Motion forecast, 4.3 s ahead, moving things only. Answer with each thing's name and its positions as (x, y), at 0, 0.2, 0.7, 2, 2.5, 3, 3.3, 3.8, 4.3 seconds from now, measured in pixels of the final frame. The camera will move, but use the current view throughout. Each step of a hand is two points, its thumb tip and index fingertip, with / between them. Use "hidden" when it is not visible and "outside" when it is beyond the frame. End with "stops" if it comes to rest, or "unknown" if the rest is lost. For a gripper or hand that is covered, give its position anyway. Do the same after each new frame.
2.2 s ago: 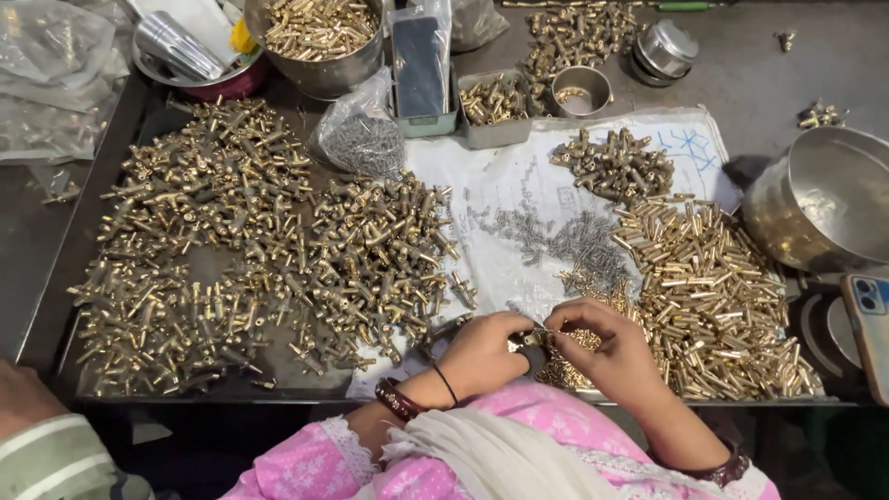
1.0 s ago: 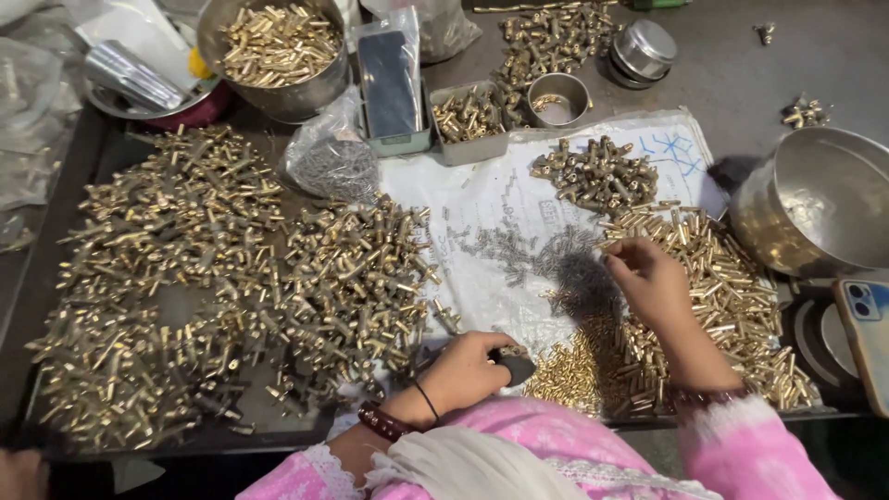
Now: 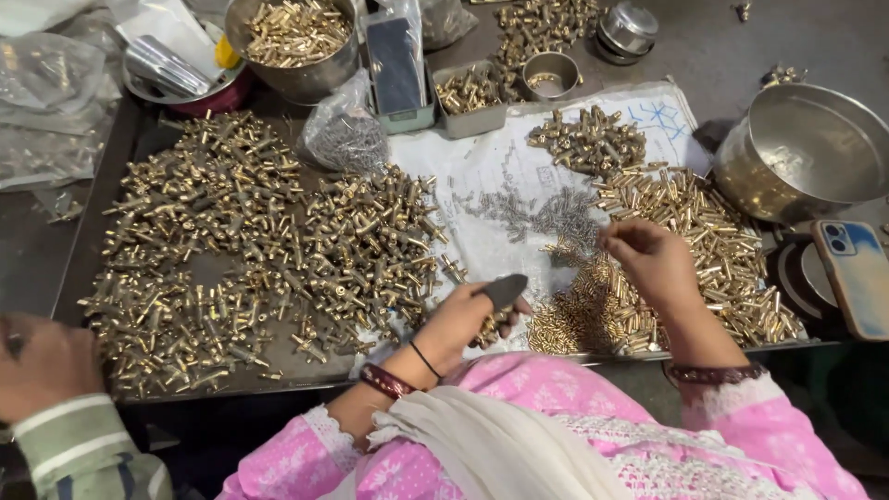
handful of brass valve fittings: (493, 324) (483, 283) (498, 290) hidden hidden hidden hidden hidden hidden
small bunch of brass valve fittings: hidden hidden hidden hidden hidden hidden (469, 276) (452, 257) (474, 270)
left hand: (510, 290)/(524, 312) (489, 253)/(508, 269) (504, 247)/(520, 282) (400, 220)/(386, 193) (391, 229)/(383, 194) (475, 244)/(463, 201) (483, 283)/(496, 270) (472, 259)/(485, 255) (485, 283)/(498, 258)
right hand: (601, 244)/(596, 235) (565, 286)/(559, 276) (563, 280)/(565, 270) (525, 275)/(526, 269) (585, 178)/(599, 157) (544, 209)/(545, 198) (504, 215)/(502, 195) (450, 194)/(445, 181) (571, 207)/(581, 187)

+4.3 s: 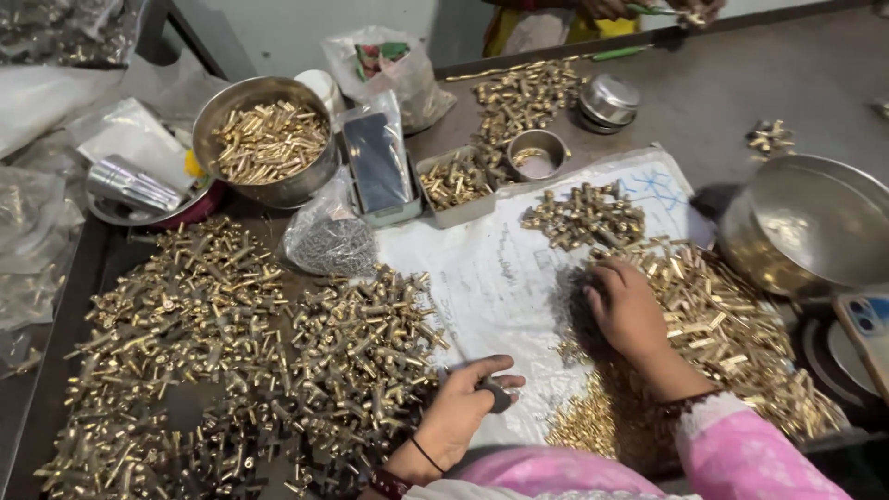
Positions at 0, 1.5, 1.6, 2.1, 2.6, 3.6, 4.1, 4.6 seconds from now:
small bunch of brass valve fittings: (489, 382) (515, 381) (524, 373) (558, 402) (525, 384) (555, 398) (537, 409) (518, 393)
left hand: (504, 398)/(513, 364) (526, 399)/(545, 376) (532, 400)/(550, 377) (558, 431)/(574, 404) (533, 412)/(556, 373) (561, 422)/(580, 397) (546, 389)/(557, 403) (516, 370)/(535, 383)
right hand: (583, 295)/(591, 272) (617, 324)/(613, 303) (613, 330)/(603, 319) (594, 406)/(590, 388) (635, 301)/(638, 293) (583, 378)/(578, 372) (599, 330)/(592, 323) (612, 303)/(611, 294)

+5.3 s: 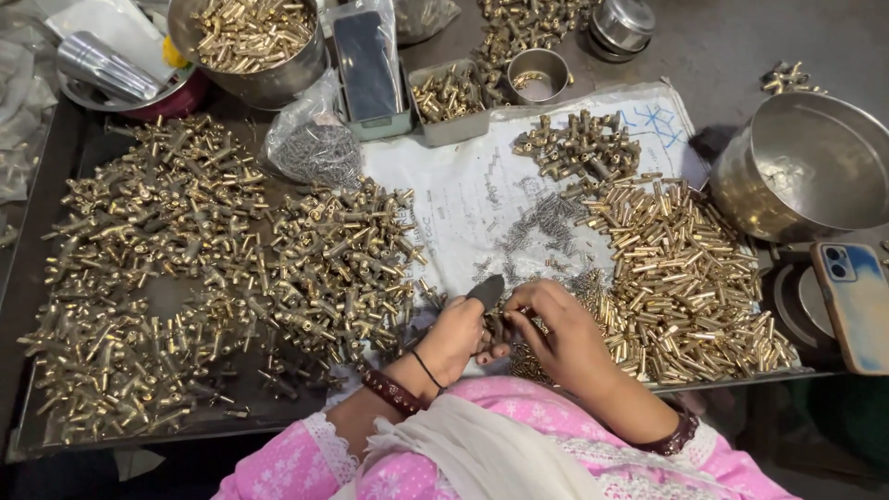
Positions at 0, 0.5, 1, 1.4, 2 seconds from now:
small bunch of brass valve fittings: (496, 328) (493, 315) (486, 314) (470, 286) (481, 294)
left hand: (488, 293)/(504, 318) (484, 290)/(504, 298) (489, 284)/(490, 311) (482, 302)/(496, 284) (488, 308)/(498, 281)
right hand: (514, 318)/(514, 304) (509, 301)/(512, 289) (592, 195)/(597, 182) (497, 240)/(492, 229) (499, 285)/(494, 274)

